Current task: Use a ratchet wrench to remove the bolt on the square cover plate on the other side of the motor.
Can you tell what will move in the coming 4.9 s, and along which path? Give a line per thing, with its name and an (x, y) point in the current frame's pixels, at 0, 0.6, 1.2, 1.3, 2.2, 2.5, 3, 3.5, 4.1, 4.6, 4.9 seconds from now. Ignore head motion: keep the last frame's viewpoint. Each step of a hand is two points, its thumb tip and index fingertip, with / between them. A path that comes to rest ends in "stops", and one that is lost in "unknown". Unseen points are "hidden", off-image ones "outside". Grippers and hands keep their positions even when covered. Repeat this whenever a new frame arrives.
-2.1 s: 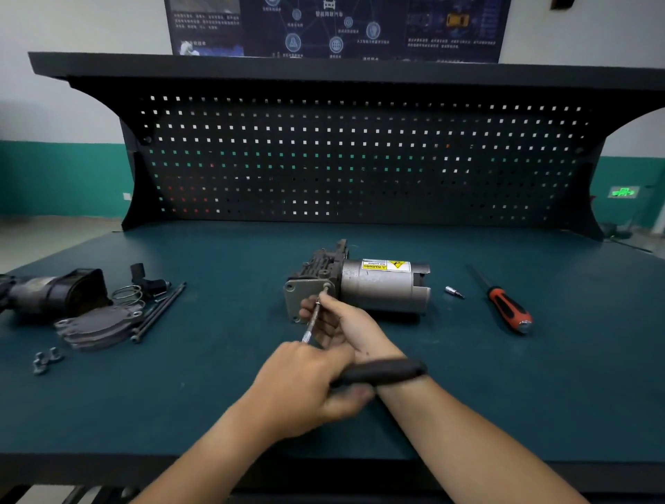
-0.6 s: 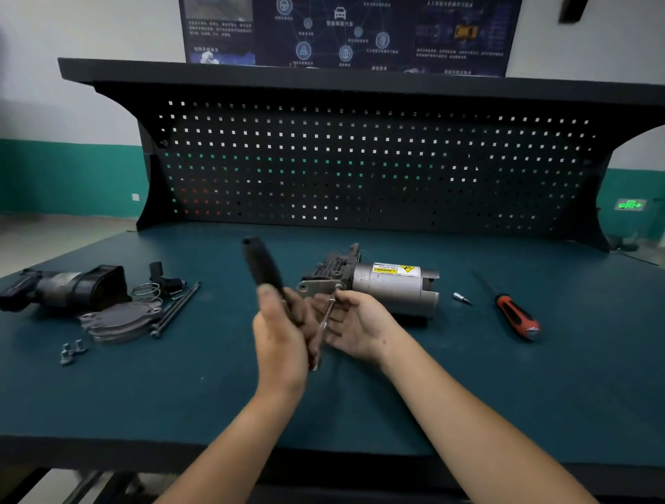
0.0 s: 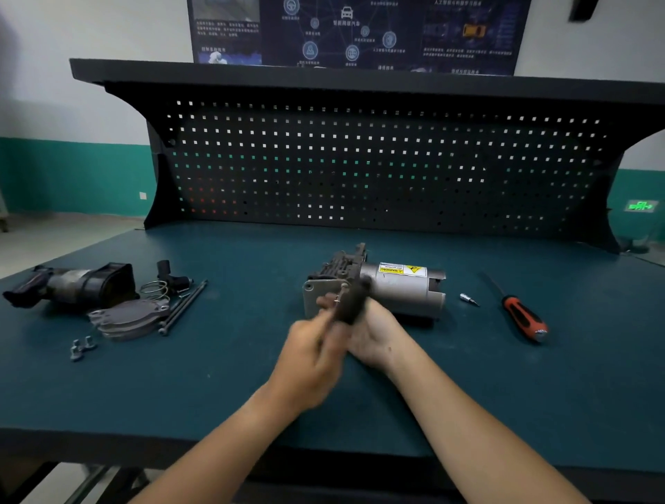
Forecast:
ratchet wrench with black handle: (338, 320) (337, 330) (330, 305) (286, 297) (361, 339) (320, 309) (377, 376) (385, 370) (346, 339) (318, 313) (365, 346)
left hand: (347, 315)/(344, 342) (343, 323)/(345, 349) (335, 300)/(333, 329) (262, 269)/(298, 309) (375, 333)/(370, 362) (319, 296)/(331, 335) (396, 379)/(370, 370) (408, 363)/(397, 348) (372, 330)/(368, 316) (321, 316)/(334, 328) (394, 343)/(371, 348)

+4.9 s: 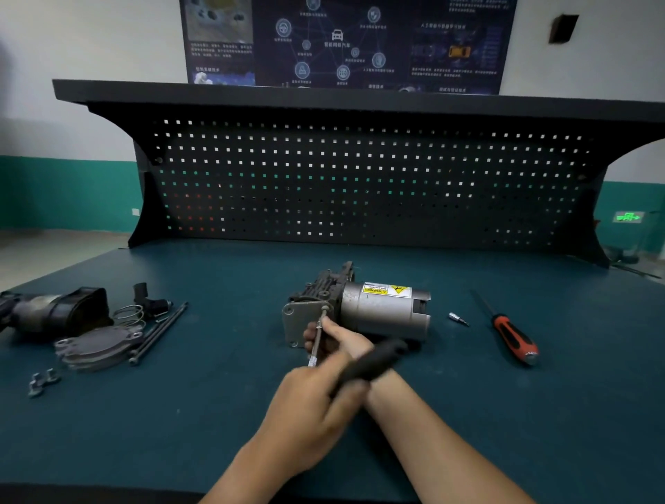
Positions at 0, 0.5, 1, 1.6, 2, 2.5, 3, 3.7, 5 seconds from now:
ratchet wrench with black handle: (341, 380) (300, 353) (235, 367) (237, 365) (314, 371) (250, 351) (308, 350) (230, 373) (251, 369)
square metal cover plate: (303, 319) (303, 319) (303, 319) (303, 319) (303, 319) (303, 319) (303, 319) (299, 328) (250, 334)
left hand: (369, 378)/(349, 381) (312, 355)/(321, 358) (197, 343)/(252, 361) (193, 340)/(251, 361) (323, 367)/(322, 381) (218, 317)/(269, 353) (311, 349)/(315, 393) (241, 346)/(223, 376) (232, 339)/(233, 334)
right hand: (317, 320)/(306, 329) (315, 321)/(305, 329) (317, 320)/(304, 327) (318, 318)/(299, 322) (308, 319)/(303, 329) (319, 319)/(308, 323) (308, 336)/(298, 340) (320, 319)/(300, 342) (272, 320)/(262, 344)

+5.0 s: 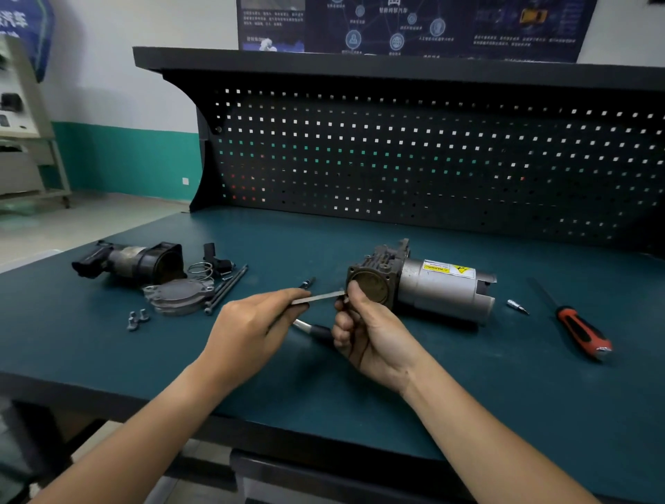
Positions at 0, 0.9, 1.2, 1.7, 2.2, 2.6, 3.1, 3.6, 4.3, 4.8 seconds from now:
ratchet wrench with black handle: (312, 329) (312, 329) (312, 329) (312, 329) (310, 327) (308, 325) (340, 291) (567, 262) (544, 319) (546, 327)
square metal cover plate: (317, 297) (121, 313) (127, 312) (110, 314) (110, 314) (110, 314) hidden hidden hidden hidden
silver motor with gearbox housing: (421, 285) (421, 285) (421, 285) (421, 285) (418, 285) (404, 273) (427, 261) stops
left hand: (310, 297)/(303, 294) (110, 324)/(108, 307) (110, 323)/(112, 307) (172, 301)/(143, 252) (324, 331)/(334, 316) (319, 328)/(335, 311) (346, 308)/(363, 297) (496, 281)/(522, 248) (425, 310)/(433, 291) (413, 314)/(419, 301)
right hand: (344, 284)/(333, 306) (149, 315)/(150, 316) (150, 306)/(150, 305) (245, 315)/(243, 303) (454, 304)/(461, 272) (437, 280)/(441, 259) (363, 322)/(362, 299) (539, 273)/(566, 282) (541, 314)/(522, 325) (534, 312)/(534, 330)

